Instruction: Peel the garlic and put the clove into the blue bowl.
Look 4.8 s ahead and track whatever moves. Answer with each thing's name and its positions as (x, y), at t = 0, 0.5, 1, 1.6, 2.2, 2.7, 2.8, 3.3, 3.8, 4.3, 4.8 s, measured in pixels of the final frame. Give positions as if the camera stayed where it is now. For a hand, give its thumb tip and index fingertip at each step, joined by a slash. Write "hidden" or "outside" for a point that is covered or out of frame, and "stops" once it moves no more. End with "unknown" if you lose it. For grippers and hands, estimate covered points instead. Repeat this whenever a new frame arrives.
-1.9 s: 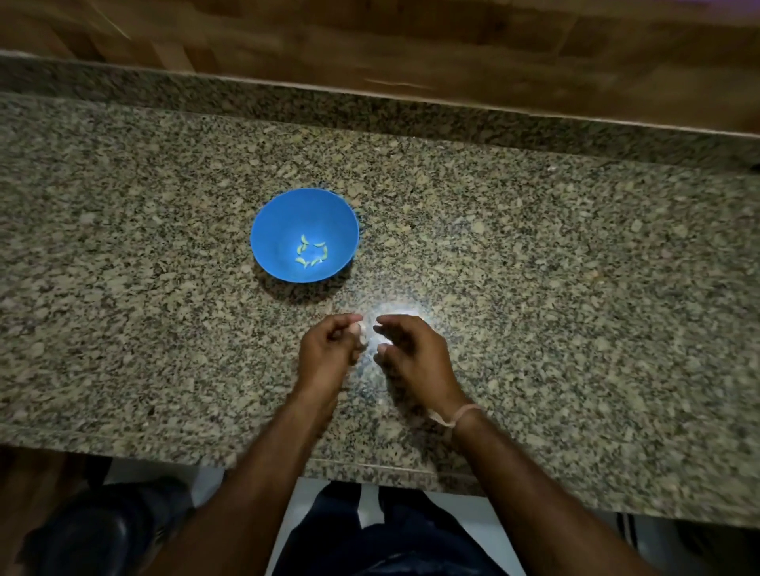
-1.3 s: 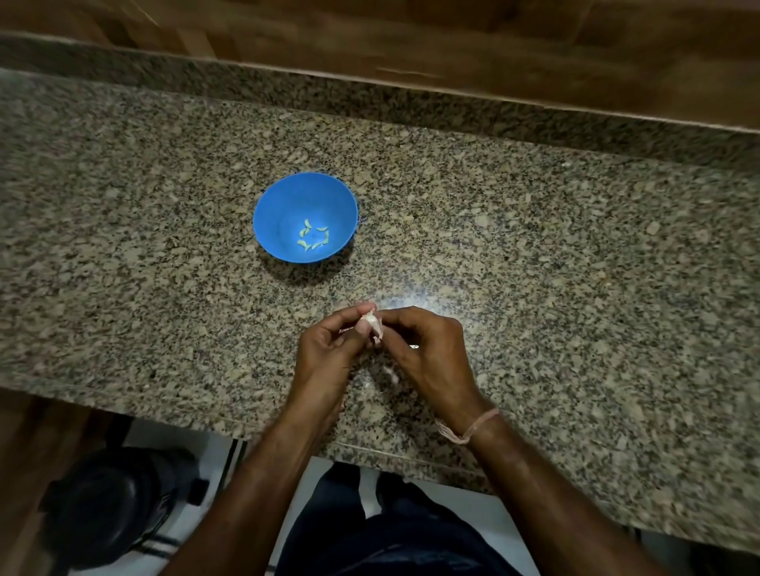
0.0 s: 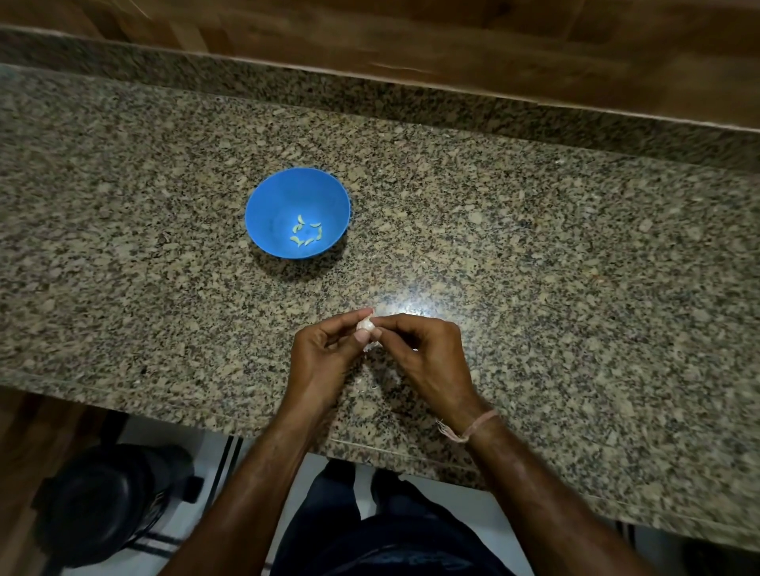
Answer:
small white garlic bulb: (366, 325) (365, 329) (366, 332) (369, 336) (356, 333) (341, 310) stops
thin garlic clove: hidden hidden hidden hidden (381, 336) hidden hidden hidden hidden (357, 358) (363, 359)
left hand: (367, 334)/(368, 310) (368, 335)/(370, 309) (367, 335)/(367, 316) (371, 336)/(370, 321) (362, 335)/(357, 317) (343, 357)/(325, 341) (343, 367)/(333, 360) (344, 354)/(345, 360) (349, 357)/(344, 360) (357, 349)/(354, 362) (359, 350)/(355, 370)
right hand: (379, 330)/(375, 318) (376, 332)/(372, 322) (375, 337)/(371, 325) (371, 326)/(372, 331) (386, 337)/(385, 335) (382, 371)/(377, 374) (383, 371)/(376, 374) (381, 372)/(374, 376) (379, 368)/(374, 375) (360, 366)/(358, 366) (363, 358)/(364, 370)

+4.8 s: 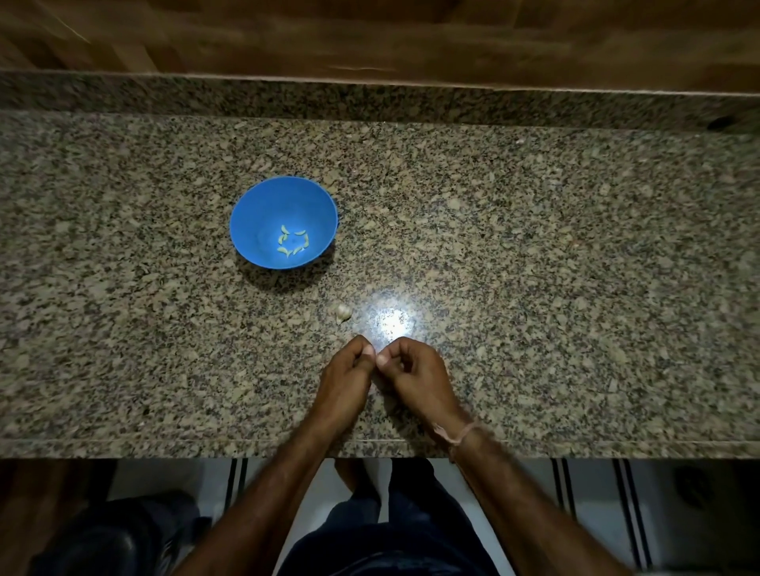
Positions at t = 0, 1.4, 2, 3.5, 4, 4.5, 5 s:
thin garlic clove: (375, 355) (381, 350) (386, 350) (394, 348) (399, 344) (402, 341) (388, 346)
left hand: (370, 347)/(370, 368) (378, 351)/(380, 350) (375, 342)/(380, 351) (385, 342)/(389, 345) (392, 340)/(396, 347) (383, 331)/(388, 336) (384, 345)/(389, 351)
right hand: (376, 355)/(379, 365) (384, 349)/(387, 353) (389, 349)/(388, 359) (393, 347)/(391, 356) (404, 336)/(407, 359) (404, 336)/(407, 360) (393, 345)/(391, 345)

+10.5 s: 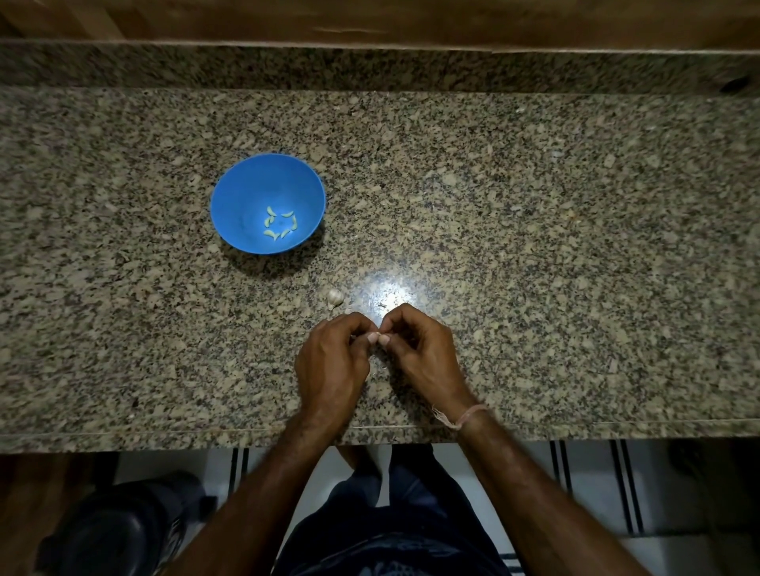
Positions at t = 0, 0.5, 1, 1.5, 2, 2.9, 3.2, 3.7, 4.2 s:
left hand: (369, 331)/(374, 334) (367, 331)/(369, 335) (375, 333)/(384, 346) (377, 333)/(385, 344) (381, 327)/(380, 328) (373, 330)/(373, 333) (370, 329)/(365, 343) (360, 329)/(364, 324) (363, 323)/(365, 333)

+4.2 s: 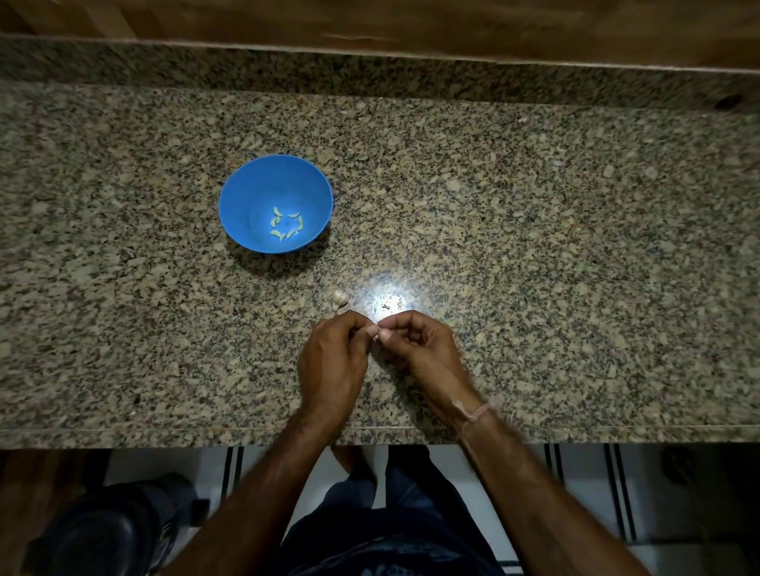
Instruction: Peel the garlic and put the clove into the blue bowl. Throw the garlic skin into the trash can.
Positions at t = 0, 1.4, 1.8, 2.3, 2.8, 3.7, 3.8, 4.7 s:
thin garlic clove: (378, 331) (316, 335) stops
left hand: (368, 323)/(370, 333) (333, 351)/(351, 350) (328, 352)/(350, 364) (313, 381)/(337, 398) (309, 387)/(336, 404) (280, 423)/(304, 441) (248, 453)/(271, 470) outside
right hand: (381, 333)/(380, 328) (363, 355)/(350, 360) (401, 342)/(391, 319) (378, 370)/(378, 312) (372, 375)/(364, 320) (336, 382)/(347, 399) (298, 412)/(312, 431) outside

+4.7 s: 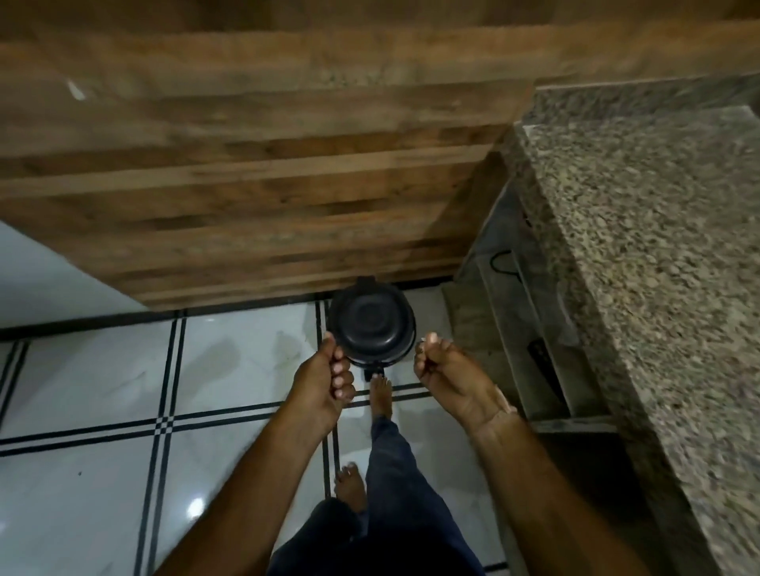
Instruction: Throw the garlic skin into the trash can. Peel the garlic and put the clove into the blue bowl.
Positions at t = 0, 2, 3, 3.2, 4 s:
left hand: (331, 335)/(339, 358) (401, 283)/(393, 277) outside outside outside
right hand: (422, 343)/(423, 342) (414, 289)/(410, 300) outside outside outside

